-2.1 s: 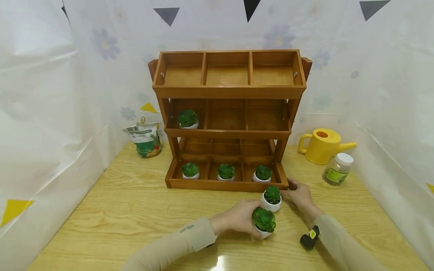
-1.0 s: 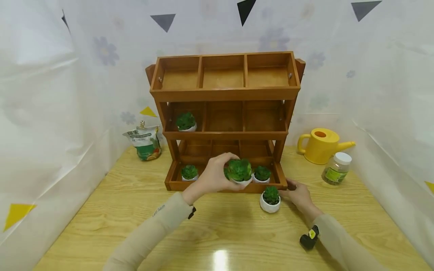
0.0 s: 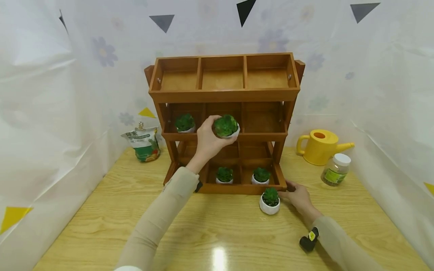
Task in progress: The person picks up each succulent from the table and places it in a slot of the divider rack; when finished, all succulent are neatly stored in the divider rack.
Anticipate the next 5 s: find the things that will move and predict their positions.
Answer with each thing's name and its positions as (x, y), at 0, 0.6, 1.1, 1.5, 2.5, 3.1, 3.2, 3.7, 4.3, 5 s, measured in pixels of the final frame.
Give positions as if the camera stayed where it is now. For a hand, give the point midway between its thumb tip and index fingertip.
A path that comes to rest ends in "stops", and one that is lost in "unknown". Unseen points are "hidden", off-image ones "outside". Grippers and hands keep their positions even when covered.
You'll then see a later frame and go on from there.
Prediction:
left hand: (231, 128) (231, 121) (230, 122) (230, 122) (228, 125) (229, 122) (229, 122) (224, 120) (262, 174) (272, 200)

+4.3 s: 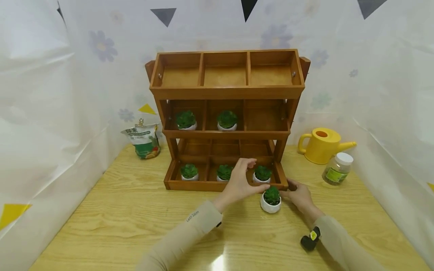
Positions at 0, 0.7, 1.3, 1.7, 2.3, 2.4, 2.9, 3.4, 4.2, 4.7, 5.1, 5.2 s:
small succulent in white pot with dark soil: (271, 200) (272, 199) (272, 199) (272, 199) (271, 201) (271, 200) (269, 180) (266, 143) (265, 117) stops
left hand: (264, 173) (274, 199) (275, 201) (275, 201) (275, 203) (276, 201) (273, 182) (269, 143) (270, 116) (269, 119) stops

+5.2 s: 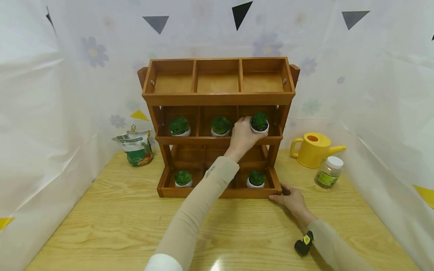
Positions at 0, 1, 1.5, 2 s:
left hand: (263, 127) (262, 129) (261, 129) (256, 145)

